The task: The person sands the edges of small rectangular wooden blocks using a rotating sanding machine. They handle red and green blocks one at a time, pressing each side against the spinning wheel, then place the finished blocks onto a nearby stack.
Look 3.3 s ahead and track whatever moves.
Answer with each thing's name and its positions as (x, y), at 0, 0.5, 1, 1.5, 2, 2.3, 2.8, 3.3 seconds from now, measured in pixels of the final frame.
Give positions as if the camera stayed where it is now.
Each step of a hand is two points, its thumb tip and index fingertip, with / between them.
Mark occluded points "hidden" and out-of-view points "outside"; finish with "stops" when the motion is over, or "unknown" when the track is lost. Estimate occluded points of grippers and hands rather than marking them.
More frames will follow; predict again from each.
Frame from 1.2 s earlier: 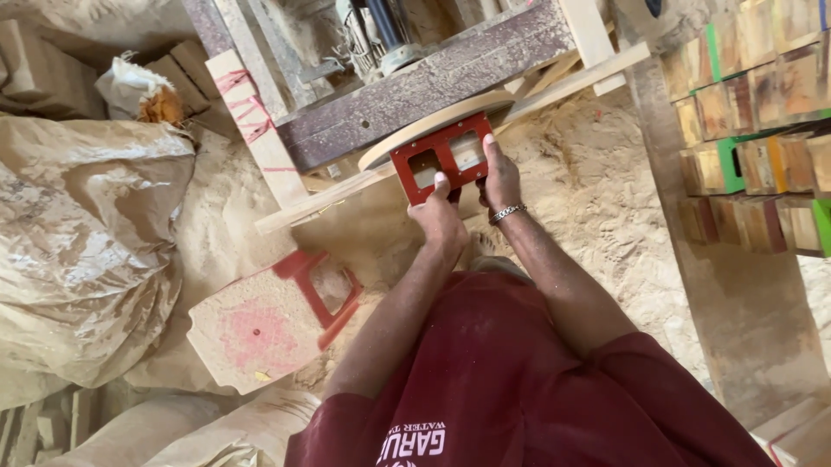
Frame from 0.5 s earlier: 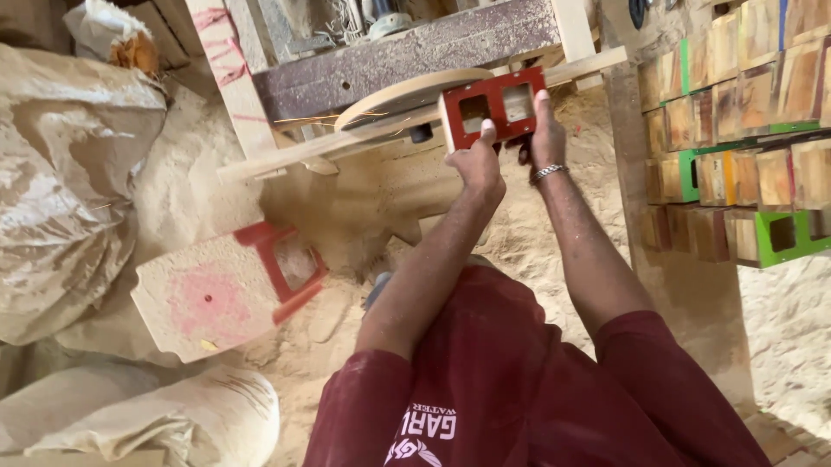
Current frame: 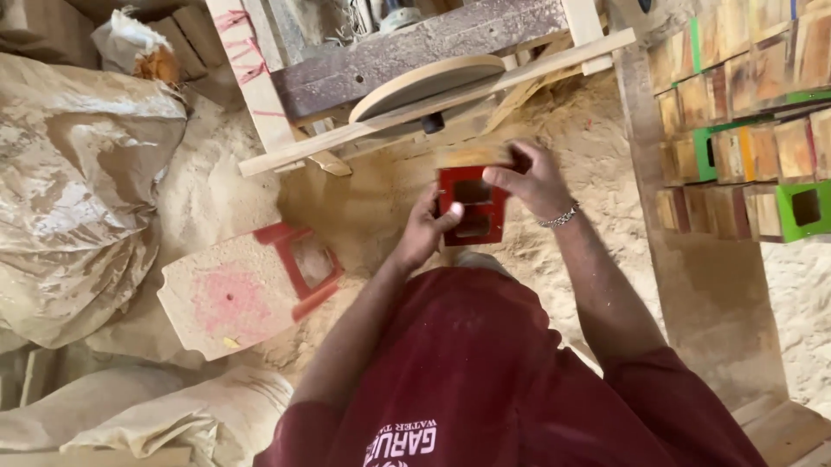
red wooden block with two square holes: (471, 202) (433, 146) (455, 138) (497, 119) (482, 170) (452, 144) (445, 120) (429, 152)
left hand: (458, 202)/(455, 179) (416, 138)/(435, 146) (441, 137)/(447, 146) (482, 116)/(480, 126) (473, 179)/(459, 149) (412, 140)/(418, 134) (405, 123)/(419, 120) (401, 127)/(416, 134)
right hand: (483, 178)/(493, 165) (455, 130)/(443, 144) (479, 120)/(468, 148) (522, 100)/(507, 118) (509, 171)/(505, 153) (498, 129)/(485, 133) (479, 99)/(467, 118) (468, 156)/(440, 178)

